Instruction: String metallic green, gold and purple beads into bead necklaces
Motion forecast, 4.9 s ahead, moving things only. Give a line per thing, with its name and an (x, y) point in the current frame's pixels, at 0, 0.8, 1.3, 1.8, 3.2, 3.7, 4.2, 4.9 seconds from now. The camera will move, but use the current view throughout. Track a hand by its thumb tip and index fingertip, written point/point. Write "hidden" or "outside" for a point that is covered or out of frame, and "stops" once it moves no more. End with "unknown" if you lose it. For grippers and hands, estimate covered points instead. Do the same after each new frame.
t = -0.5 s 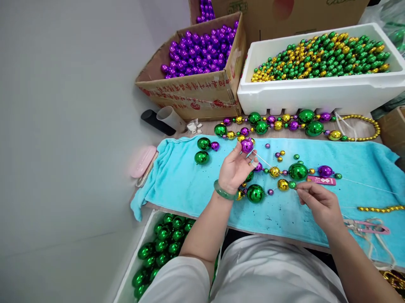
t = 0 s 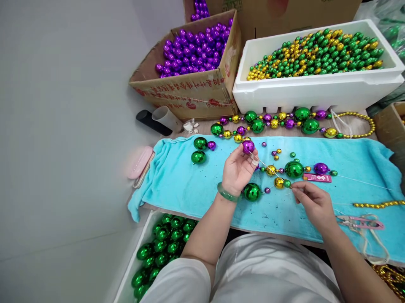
long beading needle: (273, 170) (280, 170) (284, 172) (299, 143) (287, 155) (286, 153) (267, 168) (269, 168)
medium purple bead: (248, 146) (263, 150) (271, 157) (309, 161) (296, 166) (295, 166) (277, 176) (278, 177)
small gold bead: (278, 151) (278, 151) (278, 151) (278, 151) (277, 140) (288, 156) (267, 168) (268, 168)
medium gold bead: (238, 138) (238, 138) (238, 138) (238, 138) (238, 138) (236, 140) (246, 147) (246, 144)
left hand: (243, 146)/(247, 146) (270, 159)/(262, 146) (279, 165)/(269, 152) (275, 148)/(278, 148) (276, 149)/(278, 140) (240, 145)/(240, 137) (242, 144)/(247, 140) (238, 141)/(249, 143)
right hand: (293, 190)/(291, 190) (295, 186)/(294, 189) (297, 186)/(297, 187) (317, 177)/(316, 178) (306, 179)/(304, 179) (305, 180)/(304, 180) (291, 188)/(289, 189) (293, 189)/(291, 190)

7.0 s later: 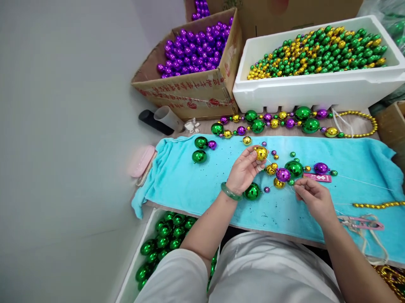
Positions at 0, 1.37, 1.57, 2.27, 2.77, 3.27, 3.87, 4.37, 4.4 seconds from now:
long beading needle: (274, 167) (328, 139) (329, 146) (307, 155) (310, 159) (275, 177) (278, 183) stops
medium purple bead: (283, 174) (341, 156) (341, 162) (320, 171) (322, 172) (287, 184) (293, 192) stops
small gold bead: (275, 167) (329, 142) (330, 148) (309, 157) (311, 159) (275, 176) (278, 182) stops
medium gold bead: (261, 153) (237, 148) (237, 150) (239, 151) (255, 156) stops
large green bead: (199, 156) (199, 156) (199, 156) (199, 156) (197, 156) (230, 168) (241, 171) (258, 181) (258, 179)
left hand: (257, 153)/(259, 149) (239, 149)/(236, 144) (239, 151)/(237, 145) (241, 156)/(238, 145) (209, 156)/(199, 150) (224, 174)/(230, 153) (238, 177)/(243, 153) (257, 190)/(258, 163) (259, 191)/(259, 163)
right hand: (295, 186)/(295, 188) (356, 178)/(359, 179) (354, 183)/(358, 183) (334, 188)/(337, 189) (335, 190)/(338, 191) (305, 199)/(307, 199) (313, 206)/(314, 207) (312, 205)/(311, 206) (310, 205)/(310, 205)

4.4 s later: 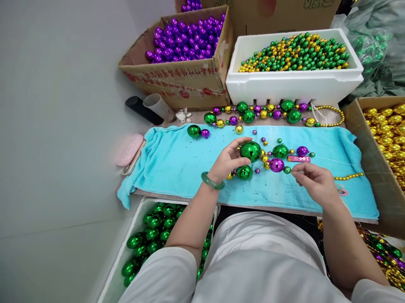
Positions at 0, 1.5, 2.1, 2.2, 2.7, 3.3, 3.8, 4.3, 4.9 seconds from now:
long beading needle: (267, 161) (269, 150) (306, 138) (305, 134) (331, 107) (340, 115) (293, 96) (276, 96) (275, 96)
partly strung bead necklace: (254, 163) (254, 163) (259, 163) (260, 161) (265, 165) (255, 160) (237, 150) (234, 149) (234, 149)
medium purple bead: (277, 165) (278, 169) (278, 176) (281, 177) (285, 175) (265, 166) (239, 138) (230, 133) (228, 133)
small gold bead: (265, 159) hidden hidden hidden hidden (277, 165) (249, 136) (240, 132) (237, 132)
large green bead: (251, 151) (269, 156) (286, 164) (286, 166) (303, 170) (290, 164) (259, 134) (248, 130) (245, 130)
left hand: (251, 162)/(251, 140) (267, 148)/(272, 144) (322, 134)/(324, 136) (328, 117)/(329, 122) (284, 165)/(283, 155) (232, 168)/(233, 170) (205, 140)/(204, 144) (200, 133)/(200, 136) (201, 132)/(202, 134)
right hand: (293, 174)/(293, 175) (283, 178)/(282, 171) (291, 158)/(288, 156) (290, 157)/(288, 158) (323, 145)/(322, 147) (339, 146)/(340, 148) (294, 116)/(295, 118) (278, 115)/(278, 115) (272, 114)/(275, 117)

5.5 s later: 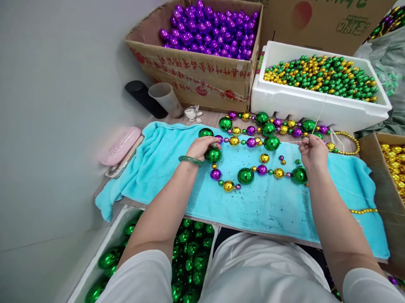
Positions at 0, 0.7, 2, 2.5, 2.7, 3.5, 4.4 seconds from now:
long beading needle: (320, 115) (394, 112) (316, 170) (309, 171) (307, 172) (311, 158) (300, 171)
partly strung bead necklace: (252, 161) (265, 172) (271, 184) stops
medium purple bead: (251, 142) (278, 166) (292, 196) stops
small gold bead: (260, 143) (290, 166) (301, 195) stops
medium gold bead: (265, 157) (265, 157) (265, 157) (265, 157) (265, 157) (265, 157) (280, 143)
large green bead: (271, 143) (311, 167) (324, 203) stops
small purple bead: (273, 147) (273, 147) (290, 138) (291, 139) (291, 139) (321, 177) (312, 187)
left hand: (221, 139)/(220, 141) (243, 165)/(240, 168) (292, 139)/(292, 139) (292, 138)/(294, 138) (291, 139)/(293, 139) (279, 146)/(279, 145) (278, 138)/(283, 140)
right hand: (310, 134)/(310, 136) (369, 147)/(365, 152) (333, 192)/(325, 188) (326, 193)/(318, 190) (324, 193)/(317, 190) (328, 188)/(321, 186) (321, 195)/(314, 194)

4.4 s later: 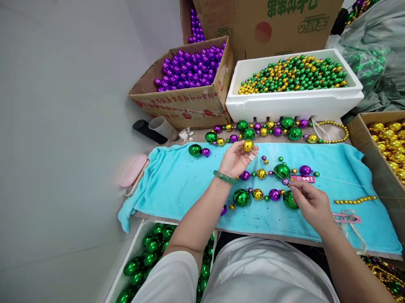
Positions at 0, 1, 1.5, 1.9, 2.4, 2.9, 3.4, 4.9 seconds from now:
long beading needle: (271, 168) (278, 168) (283, 163) (288, 163) (292, 164) (292, 164) (294, 163) (294, 161)
medium gold bead: (248, 146) (261, 147) (266, 144) (272, 144) (277, 144) (279, 144) (292, 159) (296, 164)
small purple bead: (285, 182) (289, 180) (294, 178) (298, 177) (303, 177) (304, 176) stops
small green bead: (280, 159) (280, 159) (280, 159) (280, 159) (280, 159) (280, 159) hidden (279, 144)
left hand: (244, 142)/(248, 143) (259, 149)/(257, 145) (267, 145)/(264, 140) (272, 147)/(272, 138) (277, 146)/(277, 137) (281, 147)/(277, 136) (289, 160)/(291, 148) (282, 146)/(283, 144)
right hand: (292, 189)/(288, 189) (295, 186)/(291, 188) (300, 185)/(296, 186) (306, 183)/(300, 183) (310, 182)/(306, 183) (312, 182)/(307, 182) (311, 178)/(307, 178) (310, 177)/(307, 179)

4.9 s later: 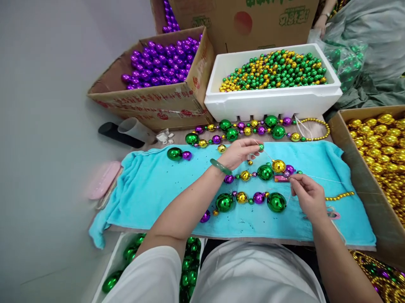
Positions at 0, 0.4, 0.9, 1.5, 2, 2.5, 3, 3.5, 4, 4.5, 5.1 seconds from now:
long beading needle: (277, 164) (279, 150) (275, 161) (262, 170) stops
medium gold bead: (278, 167) (289, 165) (282, 169) (271, 177) stops
small purple bead: (287, 175) (296, 173) (289, 177) (281, 182) stops
small green bead: (261, 147) (282, 154) (273, 160) (261, 170) stops
medium purple bead: (187, 155) (192, 154) (199, 153) (232, 152) (232, 151) (234, 151) (234, 150) (234, 151) (234, 152) (235, 151) (243, 159)
left hand: (263, 150)/(265, 147) (208, 150)/(205, 150) (205, 154)/(201, 149) (227, 151)/(235, 146) (230, 152)/(235, 144) (231, 151)/(236, 144) (230, 150)/(236, 143) (231, 151)/(237, 144) (230, 151)/(237, 144) (231, 151)/(238, 144) (242, 161)/(243, 147)
right hand: (292, 180)/(290, 182) (299, 179)/(297, 179) (293, 181)/(290, 182) (286, 189)/(284, 190) stops

